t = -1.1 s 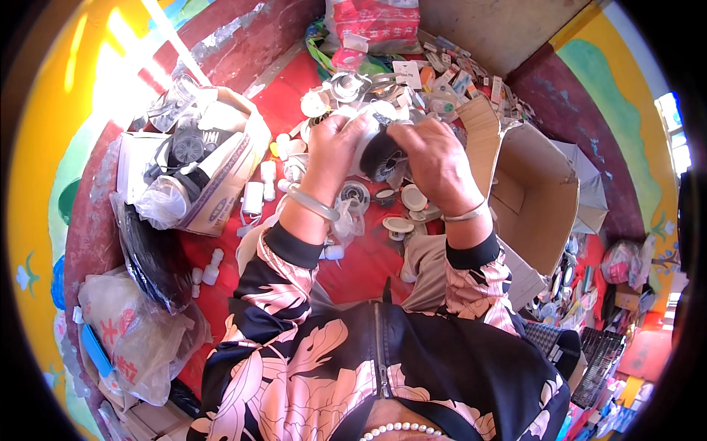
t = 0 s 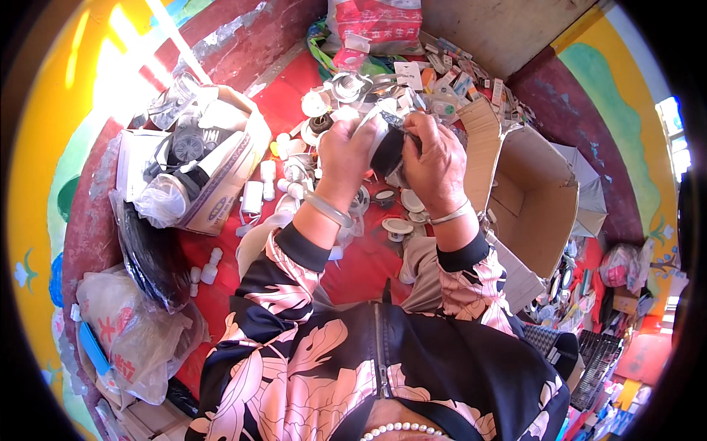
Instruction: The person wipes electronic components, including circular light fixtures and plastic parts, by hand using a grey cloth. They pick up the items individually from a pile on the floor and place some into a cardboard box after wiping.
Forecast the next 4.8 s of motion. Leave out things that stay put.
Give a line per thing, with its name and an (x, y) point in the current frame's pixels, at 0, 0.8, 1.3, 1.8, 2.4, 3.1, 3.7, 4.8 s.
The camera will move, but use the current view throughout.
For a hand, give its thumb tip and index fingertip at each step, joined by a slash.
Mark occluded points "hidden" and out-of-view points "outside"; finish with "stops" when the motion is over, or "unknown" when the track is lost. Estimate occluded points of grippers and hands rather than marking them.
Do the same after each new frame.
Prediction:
round white downlight with black heat sink: (383, 143) (379, 146) (382, 132) (378, 130) (383, 128) (388, 139) stops
grey cloth: (400, 174) (423, 129) (421, 136) (416, 129) (400, 166) (406, 169) (405, 170) (415, 164)
left hand: (375, 121)/(372, 131) (377, 124)/(373, 136) (376, 123)/(376, 130) (372, 122)/(374, 127) (391, 135)/(392, 121) (394, 151)/(394, 135) (398, 148)/(396, 140) (401, 137)/(400, 137)
right hand: (412, 136)/(409, 128) (394, 157)/(388, 146) (379, 172)/(376, 167) (374, 163)/(376, 147) (409, 135)/(413, 122) (434, 140)/(430, 137) (430, 131)/(432, 127) (445, 121)/(448, 117)

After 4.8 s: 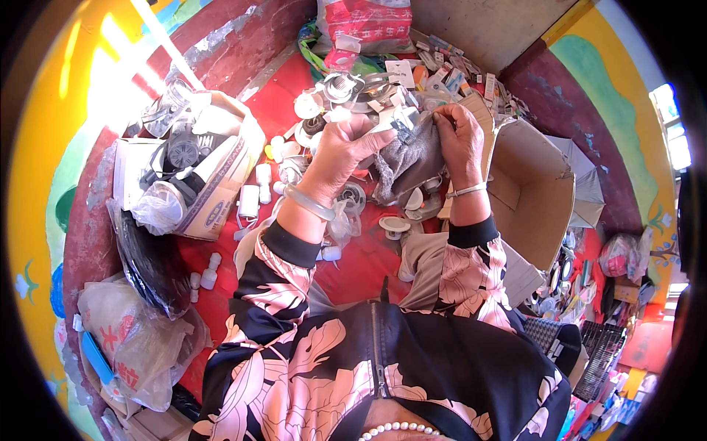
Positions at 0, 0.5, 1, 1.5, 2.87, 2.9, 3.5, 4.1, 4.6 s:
round white downlight with black heat sink: (384, 138) (368, 145) (363, 139) (343, 122) (366, 137) (366, 138) (379, 137) (373, 134) (382, 160)
grey cloth: (408, 161) (402, 142) (402, 150) (393, 140) (405, 148) (405, 149) (418, 151) (436, 134) (425, 164)
left hand: (392, 134)/(391, 135) (362, 111)/(364, 122) (344, 103)/(358, 119) (308, 95)/(328, 98) (334, 102)/(351, 99) (334, 103)/(352, 100) (332, 103)/(357, 97) (329, 97)/(349, 98) (357, 115)/(372, 124)
right hand: (437, 116)/(439, 113) (448, 116)/(448, 112) (429, 135)/(427, 125) (414, 138)/(410, 131) (412, 135)/(410, 117) (411, 135)/(410, 118) (430, 132)/(429, 122) (449, 132)/(454, 103) (409, 146)/(405, 114)

